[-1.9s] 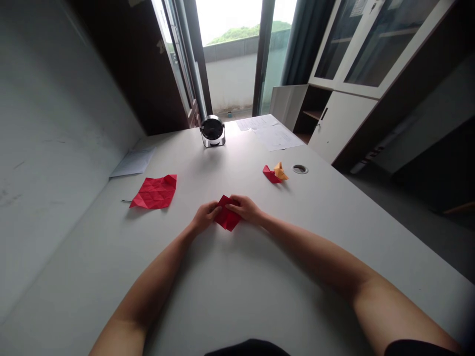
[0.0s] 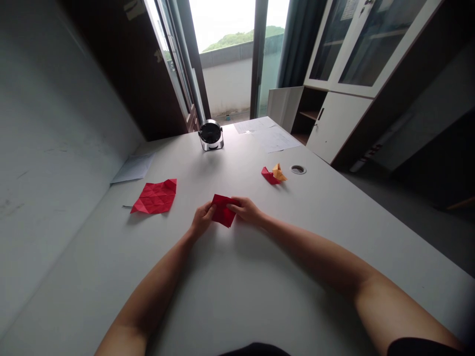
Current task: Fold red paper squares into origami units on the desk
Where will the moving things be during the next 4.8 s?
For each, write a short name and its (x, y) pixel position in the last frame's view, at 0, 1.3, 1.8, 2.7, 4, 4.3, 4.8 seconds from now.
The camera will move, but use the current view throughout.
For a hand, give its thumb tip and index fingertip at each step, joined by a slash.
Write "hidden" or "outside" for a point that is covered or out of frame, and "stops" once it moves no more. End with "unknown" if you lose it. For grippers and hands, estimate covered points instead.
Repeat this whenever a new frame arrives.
left hand: (217, 205)/(220, 206) (214, 203)/(218, 203) (211, 202)/(214, 202) (213, 203)/(216, 204) (219, 206)/(217, 197) (219, 207)/(220, 206) (220, 208)/(221, 211)

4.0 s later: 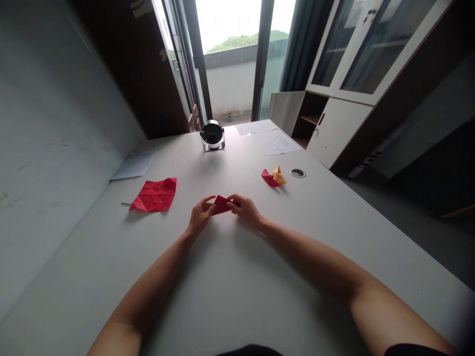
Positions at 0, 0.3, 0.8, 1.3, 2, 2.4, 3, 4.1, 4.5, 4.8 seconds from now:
folded red origami paper: (221, 205) (219, 209) (218, 217) (220, 207) (223, 205) (226, 209) (223, 211) (219, 205) (225, 212) (229, 212)
left hand: (218, 207)/(216, 197) (218, 207)/(219, 206) (219, 208)/(220, 211) (214, 203)/(216, 207) (215, 205)/(217, 206) (218, 210)/(216, 202) (218, 211)/(219, 198) (211, 209)/(219, 202) (221, 212)/(222, 211) (221, 212)/(221, 207)
right hand: (228, 204)/(227, 203) (227, 207)/(230, 211) (226, 210)/(230, 214) (225, 208)/(226, 212) (228, 205)/(226, 207) (230, 208)/(230, 208) (229, 208)/(226, 208) (231, 205)/(227, 206) (228, 205)/(227, 203) (229, 202)/(230, 206)

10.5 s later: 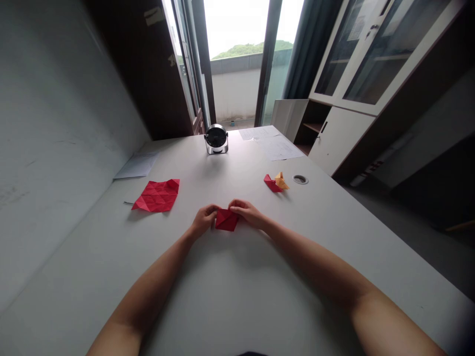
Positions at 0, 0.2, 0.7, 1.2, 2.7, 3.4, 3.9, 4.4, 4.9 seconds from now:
right hand: (231, 209)/(231, 211) (231, 208)/(230, 209) (230, 211)/(229, 211) (231, 212)/(230, 211) (227, 218)/(229, 218) stops

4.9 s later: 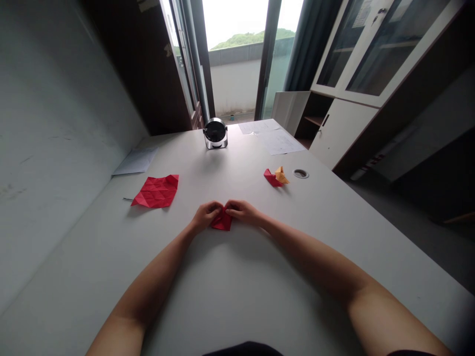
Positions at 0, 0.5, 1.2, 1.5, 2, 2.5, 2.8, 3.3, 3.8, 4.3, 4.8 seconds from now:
folded red origami paper: (222, 220) (222, 219) (223, 220) (223, 218) (223, 210) (225, 206) (223, 201) (223, 204) (224, 213) (222, 214) (224, 207)
left hand: (221, 210)/(224, 210) (222, 210)/(224, 210) (222, 210)/(224, 210) (220, 207)/(223, 207) (218, 205)/(218, 200) (219, 205)/(219, 205) (218, 203)/(218, 203) (217, 202)/(219, 202) (221, 205)/(223, 207) (219, 205)/(218, 208) (217, 201)/(218, 203)
right hand: (228, 212)/(226, 213) (227, 212)/(225, 213) (227, 212)/(226, 213) (227, 209)/(226, 208) (229, 206)/(230, 209) (231, 203)/(230, 203) (230, 203)/(229, 198) (230, 204)/(229, 204) (229, 207)/(224, 205) stops

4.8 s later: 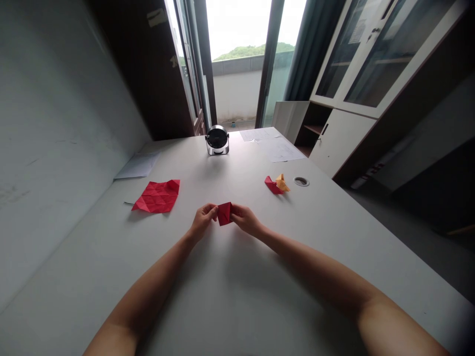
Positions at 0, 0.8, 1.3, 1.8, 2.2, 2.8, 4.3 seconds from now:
folded red origami paper: (225, 214) (221, 212) (222, 211) (220, 211) (222, 220) (224, 222) (219, 230)
left hand: (218, 208)/(219, 210) (216, 208)/(219, 210) (218, 208)/(219, 208) (215, 210)/(222, 213) (218, 222)/(224, 225) (220, 227)/(226, 226) (219, 232)/(217, 225)
right hand: (227, 215)/(225, 214) (226, 214)/(226, 216) (223, 211)/(225, 214) (225, 211)/(227, 212) (227, 219)/(227, 218) (231, 223)/(230, 222) (224, 228)/(222, 223)

